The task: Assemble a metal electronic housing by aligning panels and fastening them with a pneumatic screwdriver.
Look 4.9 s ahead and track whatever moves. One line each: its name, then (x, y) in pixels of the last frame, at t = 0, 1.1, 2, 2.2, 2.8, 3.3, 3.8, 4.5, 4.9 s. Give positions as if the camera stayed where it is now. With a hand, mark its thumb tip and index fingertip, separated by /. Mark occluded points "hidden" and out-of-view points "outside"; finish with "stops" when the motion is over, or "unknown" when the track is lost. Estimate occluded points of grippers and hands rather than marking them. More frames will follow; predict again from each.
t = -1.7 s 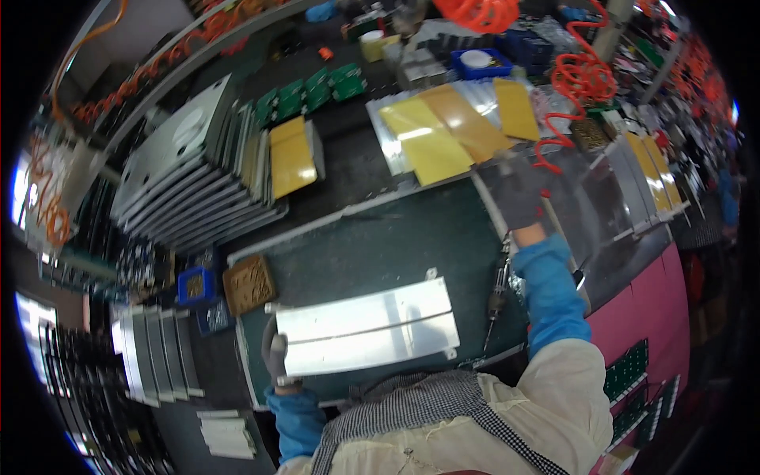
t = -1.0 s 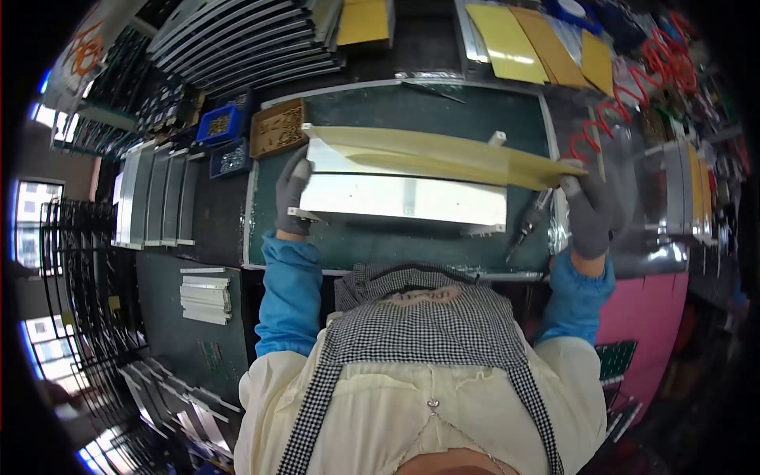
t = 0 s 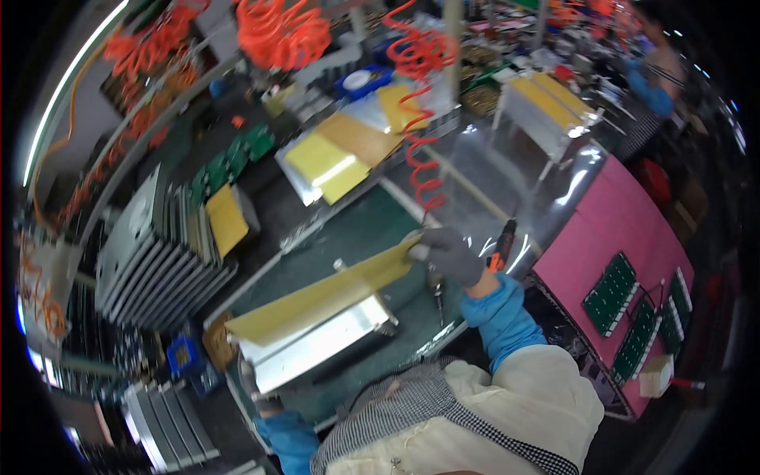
golden yellow cover panel: (226, 218) (226, 218) (226, 218) (226, 218) (226, 218) (227, 215) (218, 214) (219, 259) (286, 338)
left hand: (241, 363)/(246, 340) (238, 360)/(244, 346) (247, 360)/(246, 346) (226, 359)/(236, 349) (228, 251)/(237, 254) (229, 251)/(235, 253) (210, 250)/(214, 254) (137, 310)/(145, 311) (184, 359)/(188, 356)
right hand: (412, 253)/(403, 244) (398, 278)/(393, 260) (385, 289)/(378, 273) (394, 261)/(387, 249) (399, 257)/(394, 251) (386, 268)/(383, 260) (384, 269)/(383, 262) (397, 252)/(394, 226) (353, 302)/(336, 260)

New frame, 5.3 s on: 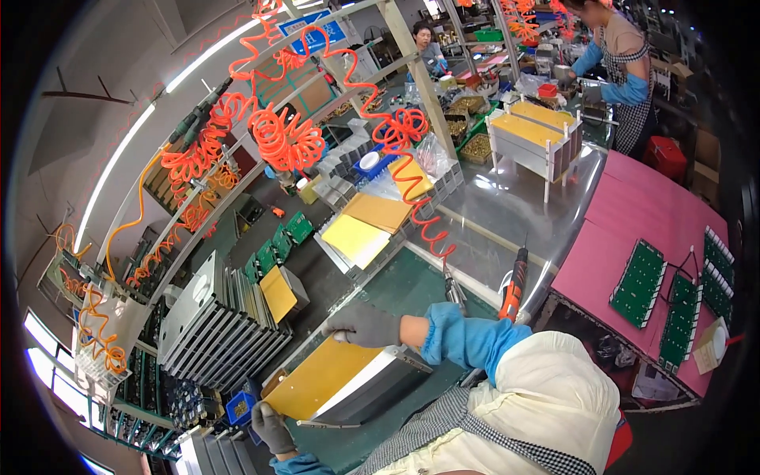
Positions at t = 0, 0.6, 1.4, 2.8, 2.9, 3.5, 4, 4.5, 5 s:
silver metal housing with brackets: (366, 387) (366, 387) (349, 398) (347, 377) stops
golden yellow cover panel: (323, 375) (330, 377) (318, 386) (332, 361) stops
pneumatic screwdriver: (454, 290) (454, 290) (454, 290) (454, 290) (454, 290) (456, 293) (394, 286) (388, 297) (394, 297)
left hand: (261, 405)/(268, 405) (288, 394)/(293, 394) (301, 388)/(300, 381) (292, 450)/(289, 442) (290, 455)/(287, 448) (302, 393)/(305, 381) (351, 357)/(365, 357) stops
right hand: (338, 336)/(326, 330) (368, 387)/(328, 353) (381, 383)/(335, 350) (406, 278)/(408, 245) (428, 287)/(436, 254) (449, 293)/(445, 277) (394, 278)/(373, 242) (379, 304)/(367, 263) (387, 301)/(377, 265)

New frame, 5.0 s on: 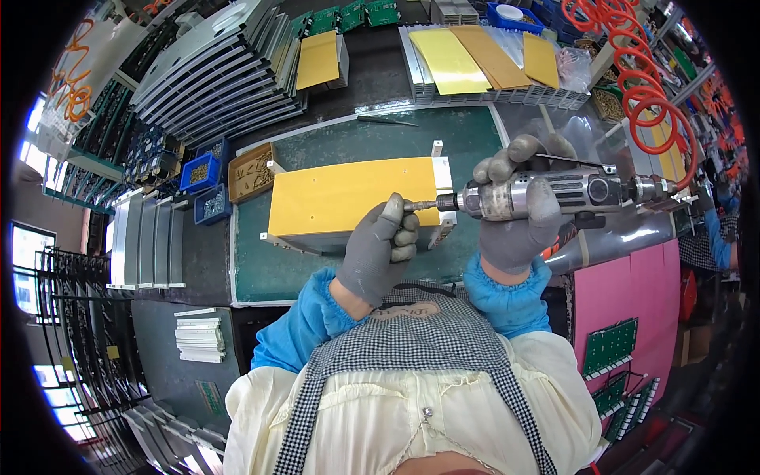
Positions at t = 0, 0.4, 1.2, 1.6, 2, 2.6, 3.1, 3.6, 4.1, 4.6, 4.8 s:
pneumatic screwdriver: (549, 195) (558, 173) (529, 136) (483, 110) (451, 97) (417, 90) (417, 80) (579, 139) (506, 149) (394, 176) (381, 189)
left hand: (392, 196)/(408, 206) (345, 191)/(364, 181) (382, 244)/(364, 159) (384, 243)/(369, 158) (385, 242)/(382, 159) (384, 240)/(382, 164) (384, 236)/(382, 157) (369, 155)/(371, 136) (333, 199)/(353, 184) (291, 212)/(316, 202) (294, 204)/(317, 198)
right hand: (537, 191)/(557, 136) (550, 158)/(575, 119) (500, 121)/(522, 90) (435, 113)/(456, 79) (408, 112)/(420, 74) (375, 120)/(381, 83) (380, 106)/(387, 61) (567, 115)/(583, 72) (523, 124)/(532, 75) (380, 149)/(417, 73) (361, 164)/(401, 85)

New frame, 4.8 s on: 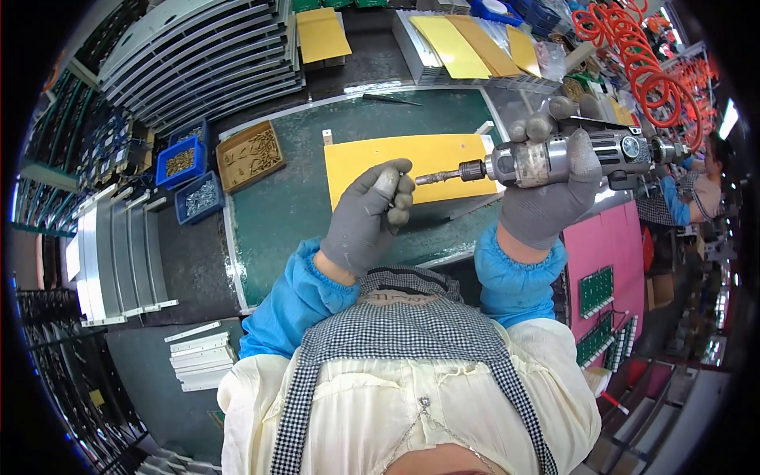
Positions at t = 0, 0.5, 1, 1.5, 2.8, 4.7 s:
pneumatic screwdriver: (564, 159) (553, 155) (540, 144) (478, 141) (465, 103) (445, 73)
left hand: (394, 172)/(410, 167) (396, 174)/(412, 184) (346, 180)/(351, 156) (370, 185)/(372, 168) (375, 180)/(373, 167) (355, 150)/(328, 139)
right hand: (582, 143)/(587, 98) (548, 138)/(563, 97) (529, 128)/(549, 91) (424, 143)/(451, 92) (413, 114)/(437, 56) (404, 78)/(427, 42)

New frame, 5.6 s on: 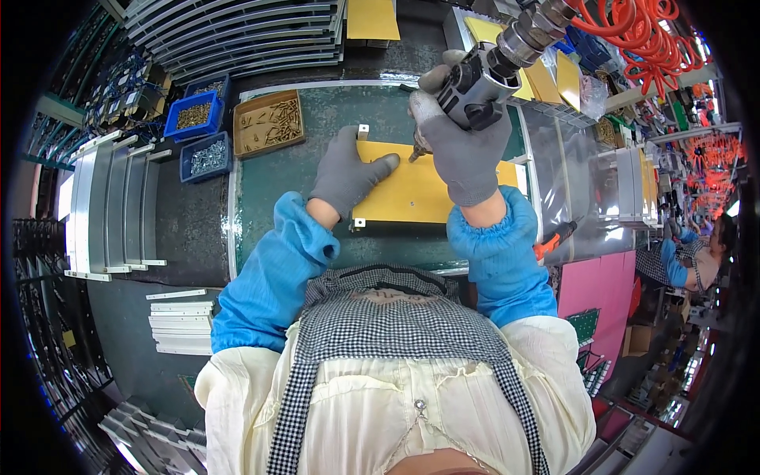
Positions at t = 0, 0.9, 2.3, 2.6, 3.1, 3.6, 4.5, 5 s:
pneumatic screwdriver: (471, 90) (624, 212) (622, 212) (607, 203) (592, 184) (586, 175) (516, 169) (530, 180)
left hand: (393, 162)/(359, 139) (279, 139)/(288, 118) (501, 226)/(496, 182) (474, 221)/(481, 187) (475, 220)/(479, 191) (475, 229)/(466, 212) (480, 210)/(476, 175) (478, 191)/(473, 160)
right hand: (417, 104)/(441, 61) (638, 199)/(649, 176) (620, 203)/(633, 176) (574, 194)/(597, 162) (544, 181)/(572, 148) (539, 175)/(567, 143) (508, 185)/(518, 178) (524, 185)/(526, 168)

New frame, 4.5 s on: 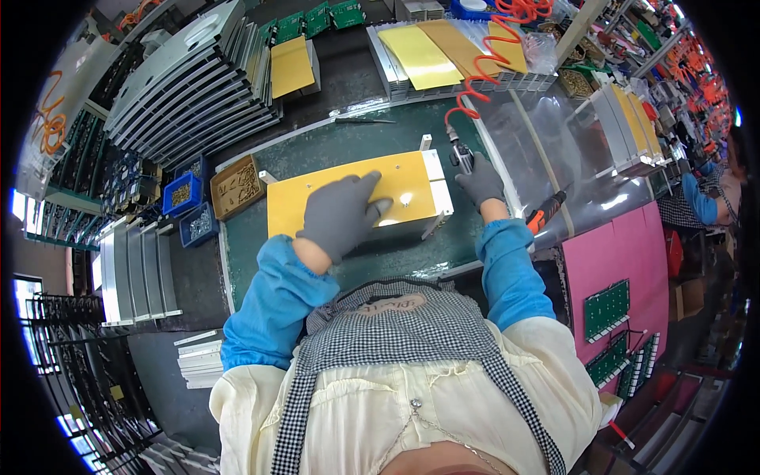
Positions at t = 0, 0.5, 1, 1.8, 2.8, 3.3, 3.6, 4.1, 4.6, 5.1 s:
silver metal housing with brackets: (386, 227) (386, 227) (386, 227) (360, 220) (368, 226) (360, 228) (348, 219) (353, 210) (359, 211) (359, 211)
golden yellow cover panel: (356, 184) (356, 184) (356, 184) (353, 206) (352, 207) (340, 205) (324, 203) (337, 203) (343, 200) (343, 200)
pneumatic screwdriver: (463, 158) (482, 164) (482, 164) (482, 164) (482, 164) (482, 164) hidden hidden hidden hidden
handful of small silver screws: hidden hidden hidden hidden hidden hidden (274, 250) (288, 261) (240, 236) hidden
left hand: (387, 211)/(377, 179) (389, 194)/(379, 166) (292, 186)/(283, 166) (295, 223)/(267, 184) (292, 206)/(308, 201) (261, 215)/(274, 219) (263, 235)/(273, 230) (279, 249)/(285, 246) (219, 234)/(235, 221) (172, 219)/(182, 208)
right hand: (460, 177)/(472, 166) (421, 170)/(417, 153) (423, 170)/(420, 152) (311, 235)/(316, 181) (325, 249)/(319, 179) (321, 253)/(317, 177) (308, 252)/(292, 177) (319, 250)/(291, 186) (317, 247)/(288, 186) (318, 230)/(326, 169)

